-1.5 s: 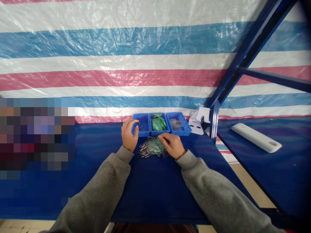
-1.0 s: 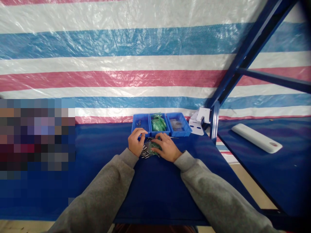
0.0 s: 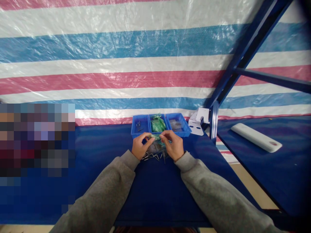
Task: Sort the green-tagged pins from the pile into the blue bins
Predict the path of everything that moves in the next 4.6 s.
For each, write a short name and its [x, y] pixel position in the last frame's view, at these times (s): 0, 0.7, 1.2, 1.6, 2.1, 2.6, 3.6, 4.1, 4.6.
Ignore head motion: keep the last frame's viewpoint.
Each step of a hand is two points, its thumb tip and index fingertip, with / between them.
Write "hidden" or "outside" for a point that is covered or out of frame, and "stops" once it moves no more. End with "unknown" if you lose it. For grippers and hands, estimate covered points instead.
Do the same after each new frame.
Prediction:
left hand: [154, 139]/[153, 137] [154, 139]/[152, 132] [153, 138]/[155, 138] [154, 138]/[154, 137] [155, 139]/[154, 138] [154, 137]/[155, 134] [153, 136]/[149, 134] [150, 134]/[152, 137] [153, 136]/[148, 128]
right hand: [161, 136]/[161, 137] [159, 138]/[160, 141] [162, 137]/[158, 138] [161, 138]/[157, 134] [160, 137]/[159, 139] [162, 137]/[158, 137] [160, 137]/[159, 138] [161, 138]/[157, 136] [163, 136]/[157, 131]

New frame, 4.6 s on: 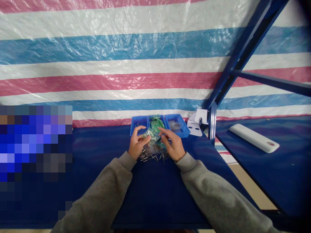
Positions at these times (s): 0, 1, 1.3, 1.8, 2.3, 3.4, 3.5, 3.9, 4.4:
small green plastic bag: [152, 135] [152, 136] [153, 136] [158, 126] stops
small green plastic bag: [163, 145] [163, 145] [163, 145] [163, 145] [163, 145] [163, 145] [159, 144] [158, 145] [156, 145]
left hand: [152, 138]/[147, 129] [152, 137]/[145, 132] [148, 134]/[149, 137] [147, 134]/[147, 134] [145, 135]/[145, 135] [157, 167]/[152, 143] [157, 167]/[153, 143] [156, 164]/[152, 143] [155, 161]/[153, 143]
right hand: [162, 137]/[156, 132] [161, 140]/[156, 133] [160, 139]/[158, 139] [163, 126]/[162, 126] [160, 128]/[159, 124] [162, 165]/[164, 143] [161, 164]/[162, 142] [160, 162]/[164, 141] [159, 162]/[160, 143]

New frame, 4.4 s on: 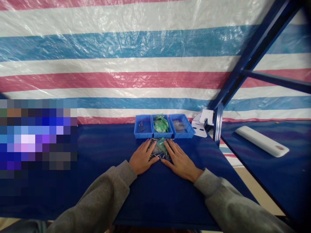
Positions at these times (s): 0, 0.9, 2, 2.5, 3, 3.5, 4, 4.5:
small green plastic bag: [161, 144] [161, 144] [165, 144] [165, 144] [163, 144] [160, 134] [158, 136] [158, 133]
left hand: [159, 160]/[157, 142] [158, 157]/[158, 142] [157, 154]/[157, 140] [147, 142]/[150, 139] [154, 134]/[156, 135] [159, 138]/[158, 136] [159, 140]/[157, 134] [157, 137]/[152, 130]
right hand: [163, 161]/[164, 142] [162, 158]/[163, 142] [169, 160]/[173, 145] [173, 158]/[177, 150] [165, 146]/[165, 145] [166, 133]/[165, 134] [163, 137]/[164, 139] [166, 138]/[161, 132]

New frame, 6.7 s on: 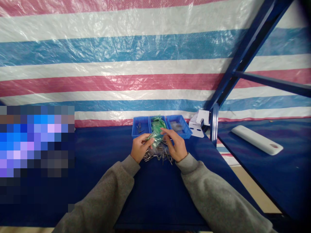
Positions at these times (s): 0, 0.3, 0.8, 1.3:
small green plastic bag: [156, 137] [157, 140] [156, 139] [159, 127]
left hand: [155, 139]/[154, 138] [154, 138]/[153, 137] [152, 138]/[152, 136] [148, 136]/[148, 135]
right hand: [166, 138]/[160, 130] [163, 140]/[157, 137] [160, 140]/[159, 138] [163, 128]/[161, 126]

